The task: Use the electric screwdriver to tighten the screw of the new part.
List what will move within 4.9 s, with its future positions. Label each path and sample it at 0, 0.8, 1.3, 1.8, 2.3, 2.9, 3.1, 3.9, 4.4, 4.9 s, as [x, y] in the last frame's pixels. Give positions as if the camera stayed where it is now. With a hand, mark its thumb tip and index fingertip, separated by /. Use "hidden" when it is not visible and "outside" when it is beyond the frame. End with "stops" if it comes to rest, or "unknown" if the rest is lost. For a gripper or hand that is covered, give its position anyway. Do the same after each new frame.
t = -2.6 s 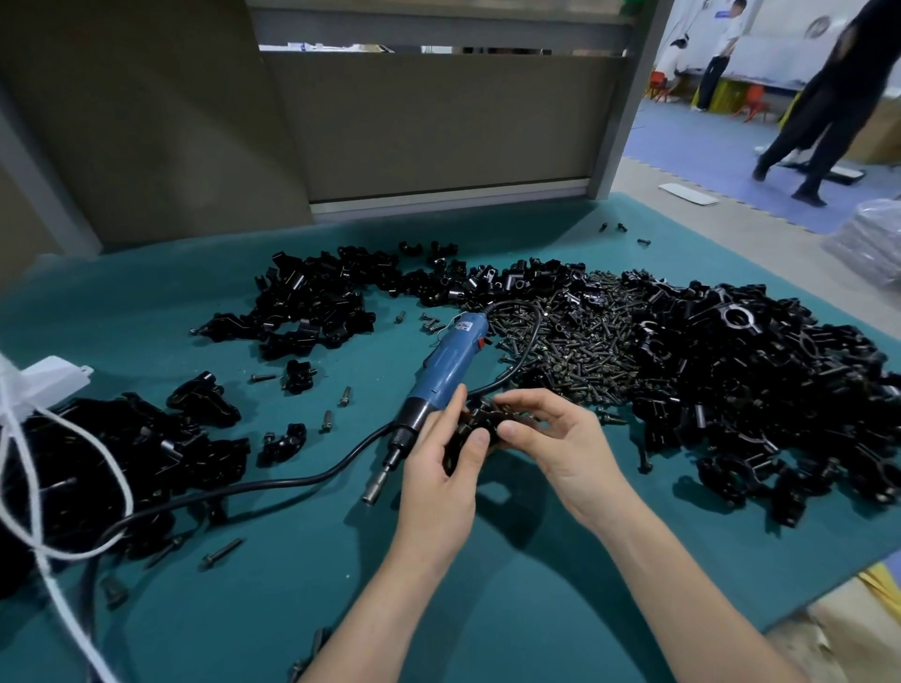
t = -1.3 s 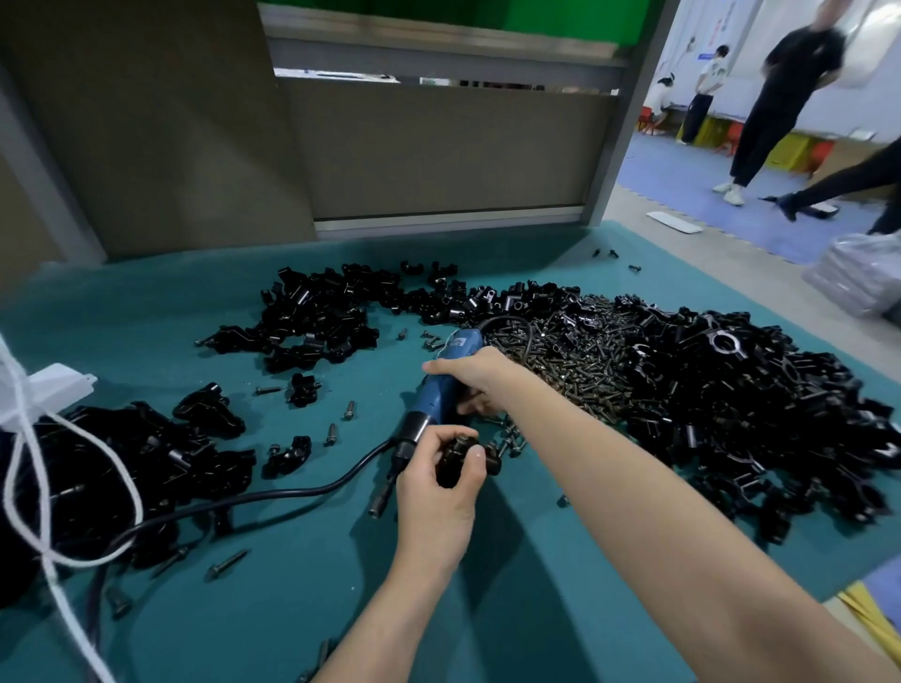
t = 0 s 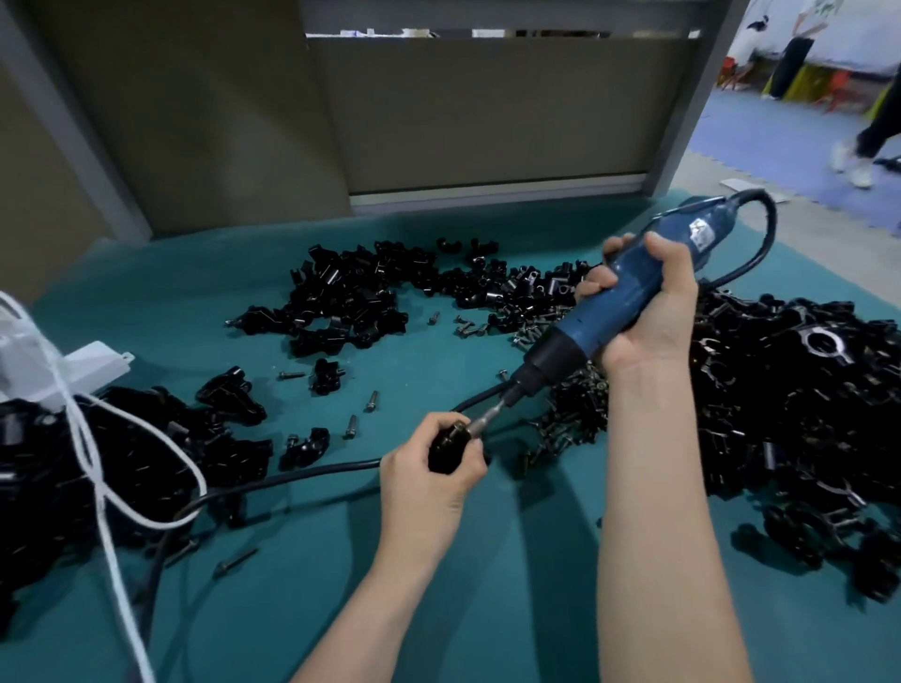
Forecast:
blue electric screwdriver: [622, 299] [628, 292] [636, 283] [649, 299] [629, 278] [591, 276] [583, 279] [579, 285] [578, 286] [569, 283]
assembled black plastic clamp: [450, 446] [465, 460] [476, 469] [482, 506] [432, 449] stops
left hand: [477, 441]/[474, 433] [486, 450]/[486, 444] [491, 464]/[502, 468] [506, 488]/[513, 495] [442, 413]/[450, 434] [431, 419]/[441, 450] [437, 423]/[441, 456] [440, 425]/[445, 458] [436, 422]/[439, 456] [432, 423]/[436, 456]
right hand: [632, 236]/[626, 244] [633, 231]/[628, 237] [656, 232]/[628, 216] [674, 242]/[640, 220] [641, 215]/[634, 221] [584, 213]/[586, 221] [575, 215]/[576, 222] [570, 222]/[573, 231] [570, 226]/[573, 233] [558, 227]/[563, 234]

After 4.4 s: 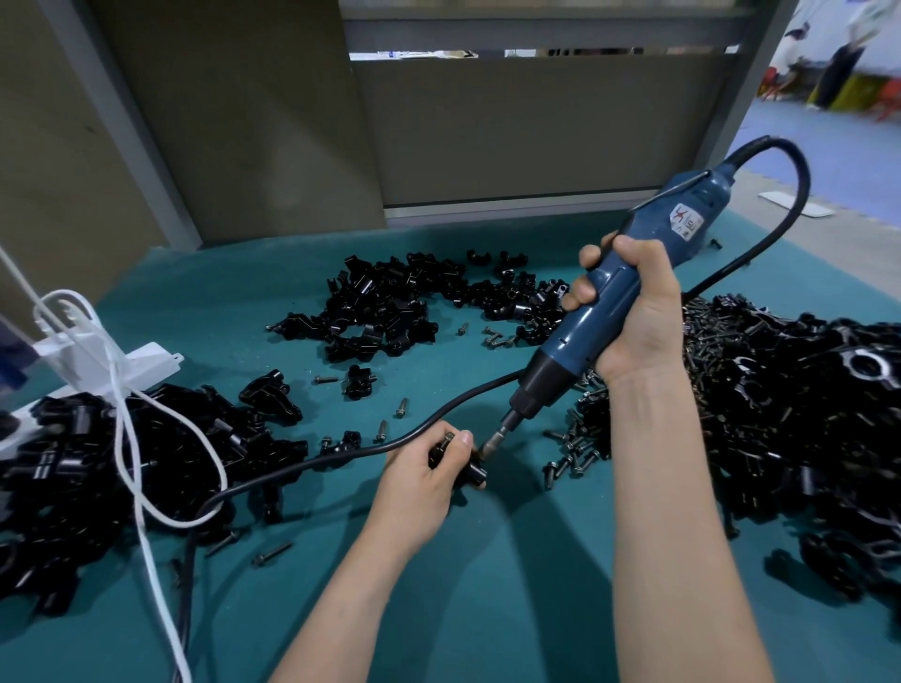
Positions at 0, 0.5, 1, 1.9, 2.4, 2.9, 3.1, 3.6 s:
blue electric screwdriver: [610, 301] [601, 299] [598, 299] [617, 319] [638, 320] [644, 315] [628, 309] [620, 313]
assembled black plastic clamp: [460, 463] [460, 463] [459, 464] [476, 481] [489, 494] [449, 456] [454, 456] [458, 463]
right hand: [603, 243]/[606, 250] [591, 244]/[596, 250] [591, 247]/[594, 254] [636, 253]/[614, 251] [685, 265]/[655, 258] [670, 256]/[662, 260] [655, 250]/[643, 258] [637, 254]/[630, 263]

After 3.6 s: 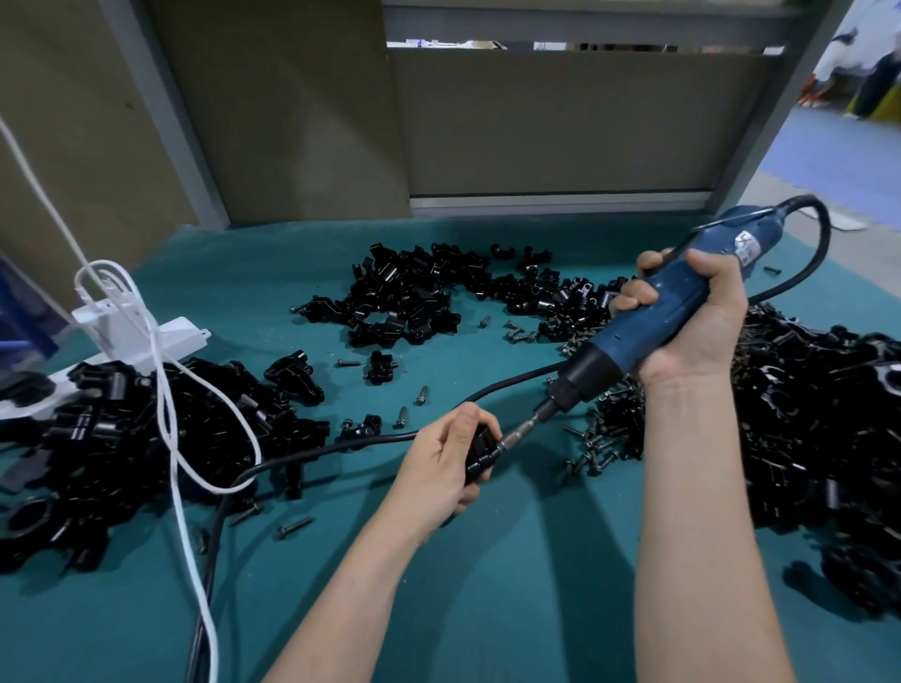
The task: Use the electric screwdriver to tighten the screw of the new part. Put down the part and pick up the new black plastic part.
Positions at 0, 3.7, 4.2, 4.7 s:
blue electric screwdriver: [652, 313] hidden hidden [572, 406]

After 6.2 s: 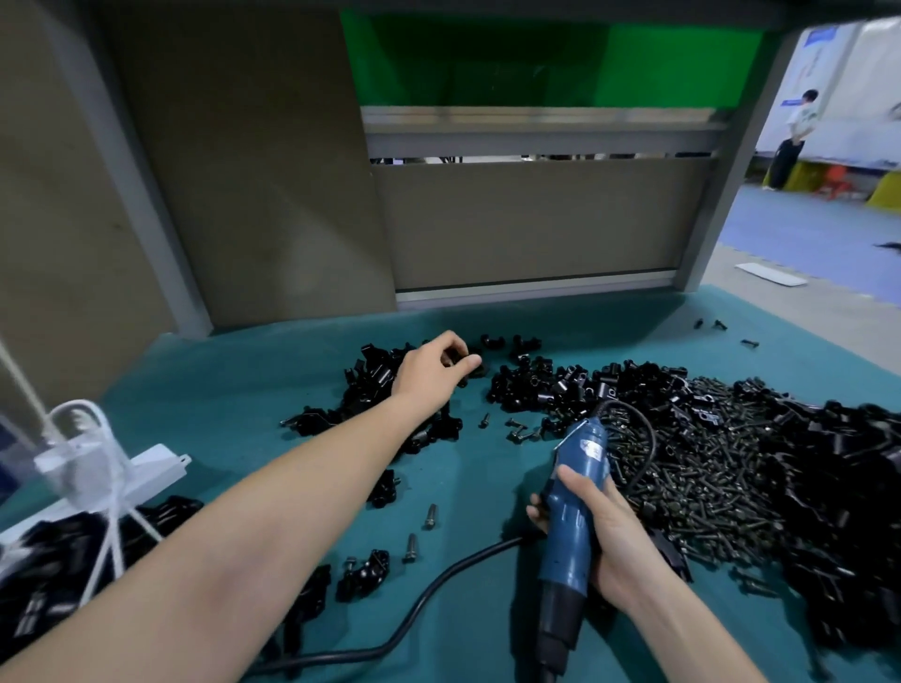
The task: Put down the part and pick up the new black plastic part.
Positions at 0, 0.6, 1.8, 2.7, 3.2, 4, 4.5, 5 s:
blue electric screwdriver: [572, 524] [552, 528] [591, 542] stops
black plastic clamp half: [453, 358] [451, 535] [484, 585] [483, 587] [483, 590] [492, 572] [490, 580] [491, 551]
black plastic clamp half: hidden [416, 614] [431, 591] [458, 580] [465, 572] [478, 565] [478, 570] [478, 574]
left hand: [478, 353]/[465, 359] [427, 530]/[435, 523] [426, 580]/[445, 539] [448, 575]/[451, 471] [446, 577]/[475, 449] [506, 560]/[490, 457] [479, 549]/[470, 480] [488, 602]/[491, 568]
right hand: [551, 475]/[549, 458] [542, 475]/[582, 432] [457, 596]/[439, 575] [449, 616]/[473, 597] [457, 626]/[471, 553] [455, 605]/[458, 550] [449, 592]/[456, 562] [481, 563]/[498, 538]

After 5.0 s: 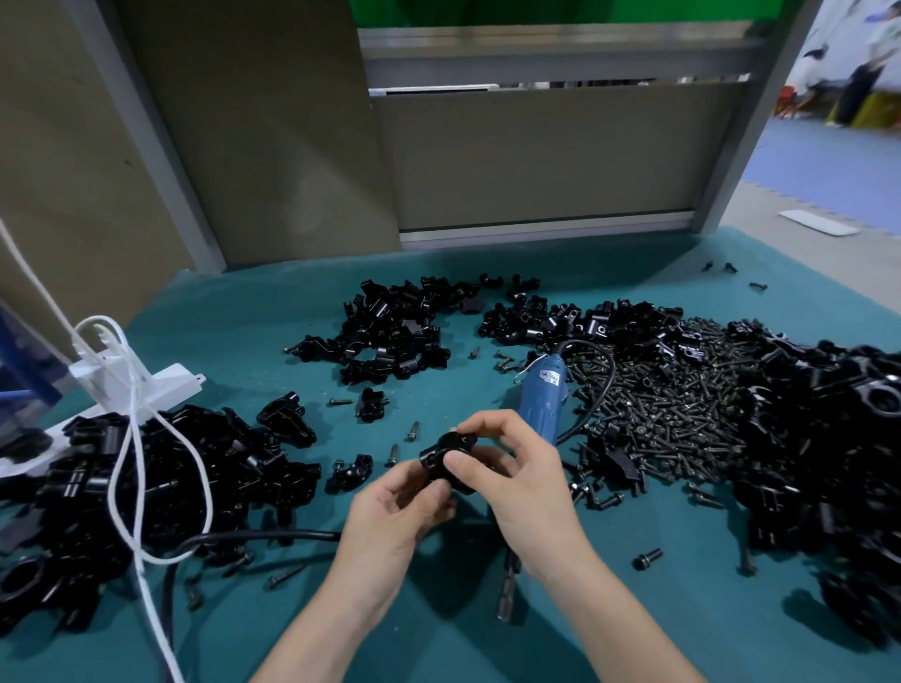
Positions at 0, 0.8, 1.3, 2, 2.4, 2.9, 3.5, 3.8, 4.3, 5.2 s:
black plastic clamp half: [453, 449] [446, 482] stops
black plastic clamp half: [442, 469] [438, 496] [437, 495] [442, 490] stops
metal screw: hidden hidden hidden hidden hidden hidden [688, 446] [504, 472] [478, 474] [437, 477]
left hand: [448, 490]/[456, 466] [442, 511]/[448, 484] [443, 510]/[440, 483] [443, 506]/[439, 474] [446, 504]/[441, 475] [446, 504]/[441, 473] [447, 503]/[442, 473] [447, 504]/[443, 476] stops
right hand: [444, 458]/[456, 436] [452, 501]/[460, 481] [453, 502]/[457, 477] [464, 492]/[468, 458] [676, 482]/[666, 479] [666, 471]/[660, 472] [695, 448]/[683, 450] [517, 472]/[500, 478] [418, 477]/[428, 473] [590, 409]/[584, 404]

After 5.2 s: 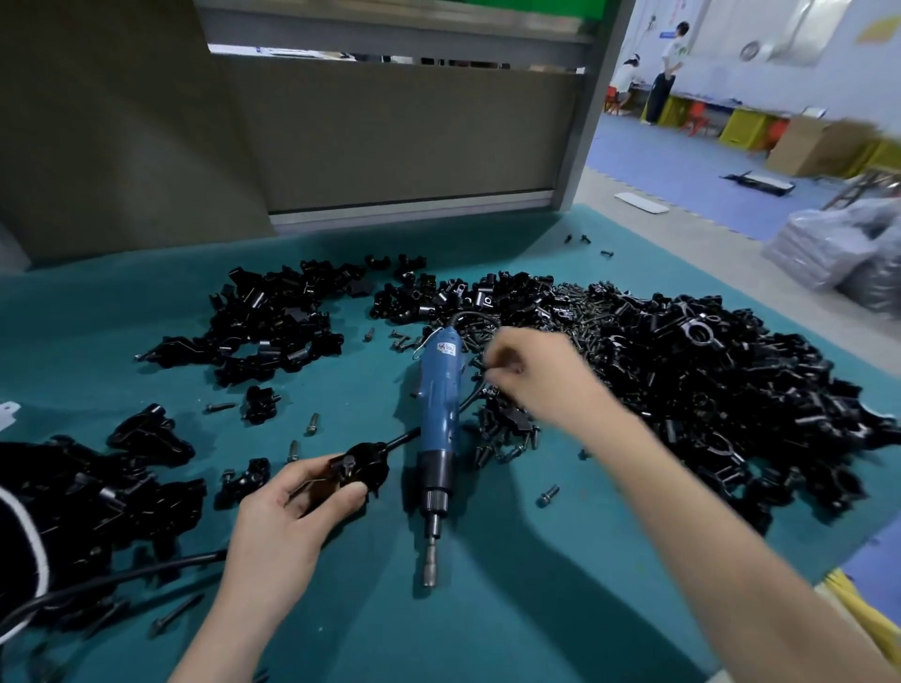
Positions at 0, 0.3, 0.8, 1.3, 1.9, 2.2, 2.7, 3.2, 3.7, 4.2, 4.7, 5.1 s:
metal screw: hidden hidden hidden hidden hidden hidden hidden [542, 385] [500, 396] [469, 390] [380, 427] [378, 432]
right hand: [487, 372]/[481, 368] [603, 357]/[578, 361] [587, 374]/[579, 376] [569, 344]/[564, 341] [582, 346]/[573, 341] [559, 369]/[550, 369] [553, 409]/[542, 405] [545, 395]/[541, 387] [509, 396]/[498, 378] [467, 401]/[472, 385] [380, 431]/[384, 426] [378, 435]/[390, 433]

